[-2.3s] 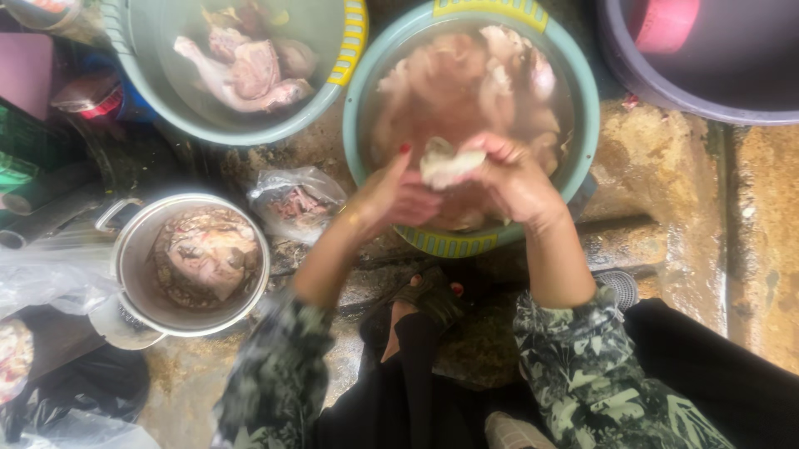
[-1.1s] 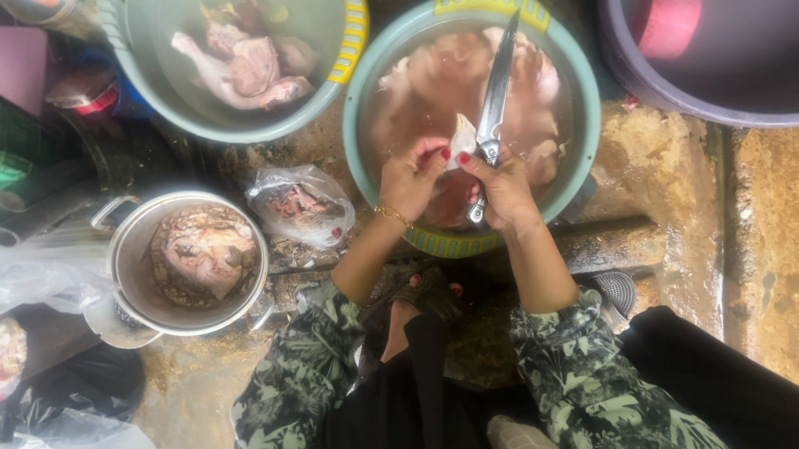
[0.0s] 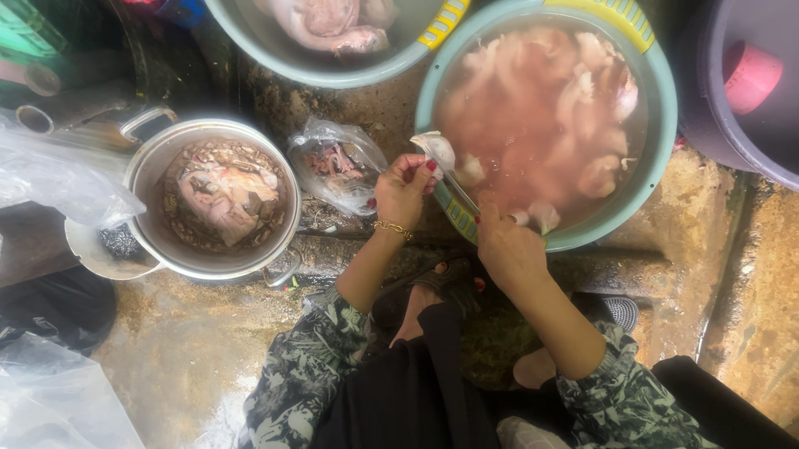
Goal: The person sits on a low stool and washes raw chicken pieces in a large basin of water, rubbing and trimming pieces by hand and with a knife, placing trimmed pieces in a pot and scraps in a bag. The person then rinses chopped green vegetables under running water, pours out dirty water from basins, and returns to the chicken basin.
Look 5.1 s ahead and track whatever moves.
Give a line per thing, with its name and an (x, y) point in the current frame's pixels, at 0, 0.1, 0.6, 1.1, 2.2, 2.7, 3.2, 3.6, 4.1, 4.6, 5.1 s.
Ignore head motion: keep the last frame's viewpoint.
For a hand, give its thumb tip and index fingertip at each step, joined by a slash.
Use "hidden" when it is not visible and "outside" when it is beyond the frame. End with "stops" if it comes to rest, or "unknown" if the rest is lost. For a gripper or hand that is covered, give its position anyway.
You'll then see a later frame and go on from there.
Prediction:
kitchen knife with patterned handle: (461, 192) (455, 192) (430, 188) (430, 176) (413, 162) (434, 162) (418, 145) (415, 160) (399, 149) (412, 98) (426, 119)
raw chicken neck with head: (434, 151) (432, 152) (404, 143) (408, 141) (405, 141) (399, 127) (399, 127) (397, 124) (395, 121) (381, 114) (397, 124)
left hand: (430, 164)/(430, 163) (426, 165)/(424, 165) (384, 148)/(384, 150) (392, 157)/(389, 151) (387, 143)/(393, 149) (362, 131)/(360, 133) (390, 136)/(389, 143) (366, 130)/(374, 141) (367, 125)/(376, 136) (346, 135)/(353, 148) (396, 137)/(389, 139)
right hand: (483, 223)/(489, 199) (476, 220)/(483, 205) (452, 223)/(453, 195) (456, 212)/(456, 192) (436, 201)/(438, 188) (455, 203)/(458, 186) (433, 173)/(443, 173) (448, 195)/(444, 173) (425, 182)/(426, 177) (395, 124)/(410, 98) (414, 136)/(419, 120)

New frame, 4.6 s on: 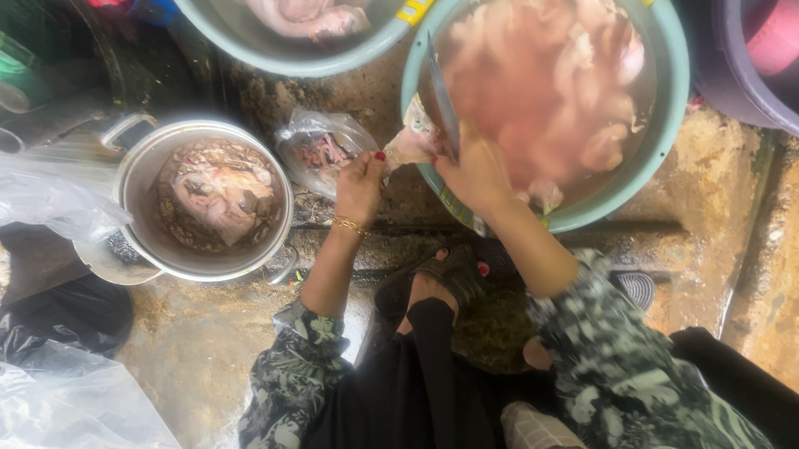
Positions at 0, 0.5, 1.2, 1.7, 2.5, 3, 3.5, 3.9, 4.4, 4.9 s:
kitchen knife with patterned handle: (449, 125) (458, 145) (449, 180) (427, 161) (416, 145) (444, 115) (565, 101) (539, 90) (444, 114) (426, 152)
raw chicken neck with head: (416, 137) (432, 148) (425, 140) (421, 136) (424, 133) (427, 135) (521, 102) (511, 112) (408, 114) (415, 122)
left hand: (380, 157)/(387, 168) (432, 160)/(424, 160) (405, 142)/(406, 149) (392, 136)/(396, 141) (398, 165)/(408, 175) (435, 186)/(426, 193) (508, 119)/(502, 96) (510, 129)/(505, 119) (405, 119)/(407, 117) (410, 131)/(407, 130)
right hand: (433, 152)/(447, 125) (452, 162)/(456, 145) (487, 212)/(481, 191) (454, 191)/(454, 164) (446, 180)/(447, 170) (425, 136)/(449, 124) (520, 131)/(521, 119) (515, 139)/(504, 125) (462, 156)/(471, 147) (464, 193)/(466, 186)

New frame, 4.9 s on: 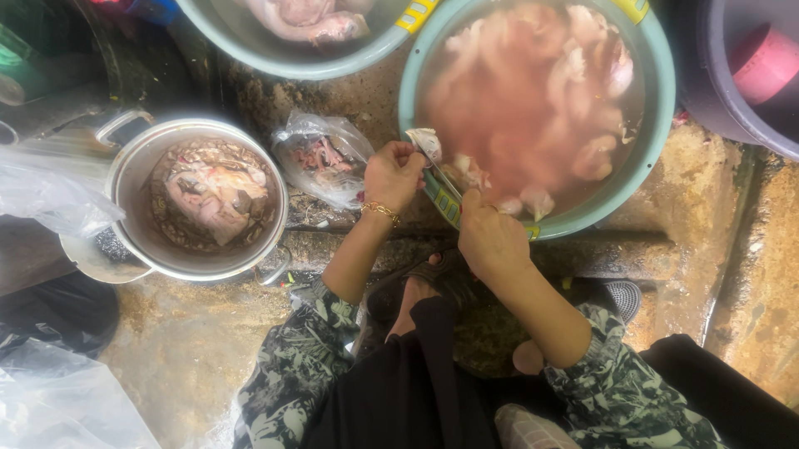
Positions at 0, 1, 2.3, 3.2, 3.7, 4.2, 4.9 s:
kitchen knife with patterned handle: (444, 182) (413, 175) (579, 92) stops
raw chicken neck with head: (426, 146) (419, 150) (424, 122) (511, 120) (513, 83) (451, 103) (433, 112)
left hand: (420, 155)/(417, 153) (412, 165)/(411, 163) (263, 152)/(252, 157) (481, 153)/(476, 135) (455, 86)/(446, 102) (387, 72)/(382, 72) (438, 110)/(444, 114)
right hand: (473, 217)/(475, 210) (455, 196)/(452, 187) (422, 149)/(421, 147) (506, 125)/(491, 113) (493, 74)/(475, 74) (449, 93)/(444, 89) (447, 141)/(462, 111)

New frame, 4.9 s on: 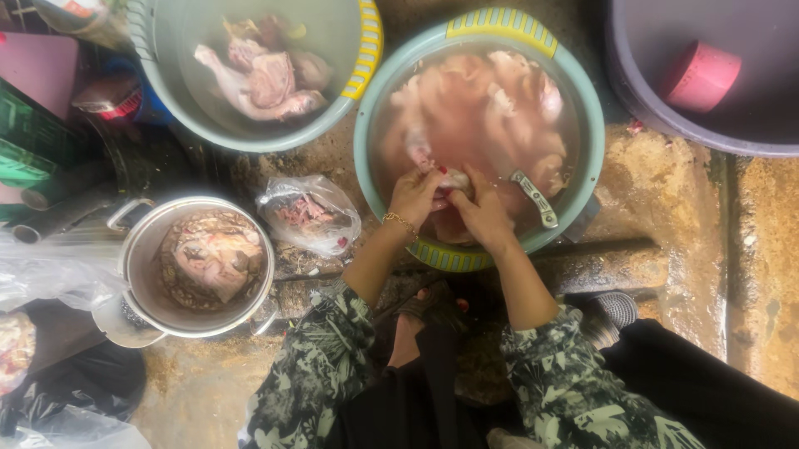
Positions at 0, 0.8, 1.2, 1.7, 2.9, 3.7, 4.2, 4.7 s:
raw chicken neck with head: (437, 171) (440, 182) (442, 176) (444, 173) (429, 217) (248, 98) (248, 83) (248, 83)
pale piece of chicken skin: hidden hidden hidden hidden hidden (453, 213) (457, 215) (472, 204)
left hand: (440, 169)/(447, 170) (443, 161)/(447, 180) (453, 192)/(458, 196) (444, 198)/(448, 195) (403, 233)/(398, 226) (237, 98)/(232, 87) (454, 198)/(453, 183) (463, 191)/(464, 174)
right hand: (453, 195)/(464, 166) (461, 203)/(448, 197) (466, 202)/(466, 193) (456, 196)/(459, 197) (451, 206)/(452, 208) (457, 206)/(447, 201) (457, 191)/(454, 190) (481, 188)/(481, 171)

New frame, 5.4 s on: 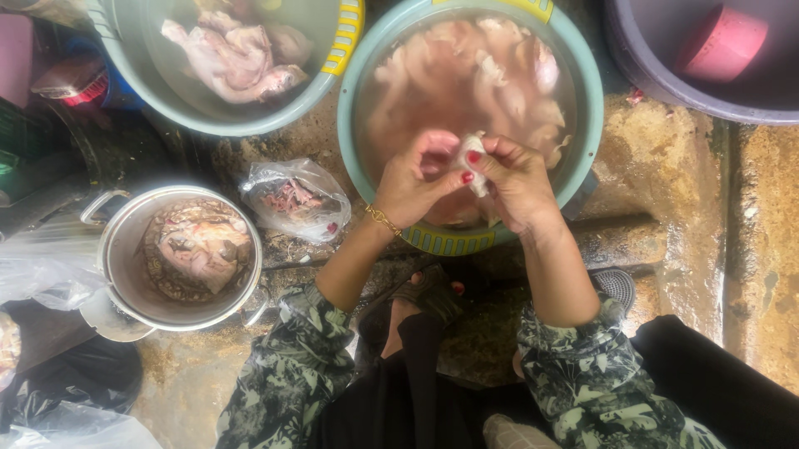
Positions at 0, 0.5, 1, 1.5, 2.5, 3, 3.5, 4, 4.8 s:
pale piece of chicken skin: (473, 162) (459, 154) (468, 165) (481, 151) (472, 165) (468, 184) (470, 190) (451, 176) (434, 185)
left hand: (466, 176)/(456, 142) (438, 127)/(457, 139) (458, 139)/(467, 136) (455, 161)/(456, 141) (453, 172)/(459, 144) (448, 172)/(453, 163) (457, 176)/(461, 154) (436, 159)/(439, 150) (393, 137)/(398, 136)
right hand: (473, 155)/(471, 144) (477, 142)/(473, 144) (481, 151)/(472, 143) (497, 146)/(486, 140) (477, 174)/(467, 157) (484, 175)/(459, 174) (482, 178)/(458, 172) (472, 181)/(472, 192) (463, 189)/(456, 194)

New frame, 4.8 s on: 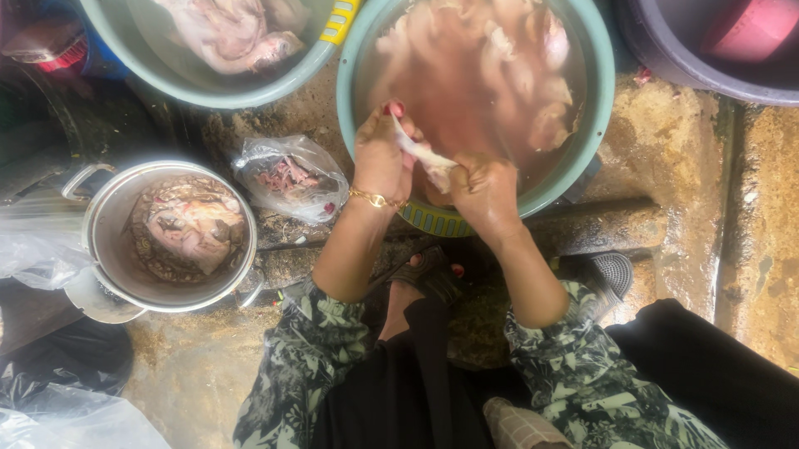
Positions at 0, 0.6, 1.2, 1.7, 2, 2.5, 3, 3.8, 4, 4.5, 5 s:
pale piece of chicken skin: (433, 163) (525, 151) (490, 146) (489, 145) (487, 145) (480, 149) (452, 159) (445, 139) (392, 143) (388, 146) (181, 244)
left hand: (391, 113)/(396, 111) (219, 118)/(240, 116) (296, 164)/(286, 169) (462, 151)/(476, 133) (459, 159)/(464, 143) (454, 143)/(451, 142) (276, 161)/(271, 154) (393, 143)/(392, 130) (386, 151)/(394, 143) (346, 149)/(344, 148) (179, 231)/(154, 215)
right hand: (463, 168)/(456, 173) (533, 152)/(517, 151) (506, 150)/(505, 138) (490, 152)/(494, 135) (484, 154)/(484, 141) (470, 158)/(469, 154) (457, 152)/(454, 140) (496, 126)/(497, 125) (455, 161)/(443, 131) (453, 156)/(447, 151) (496, 153)/(517, 131)

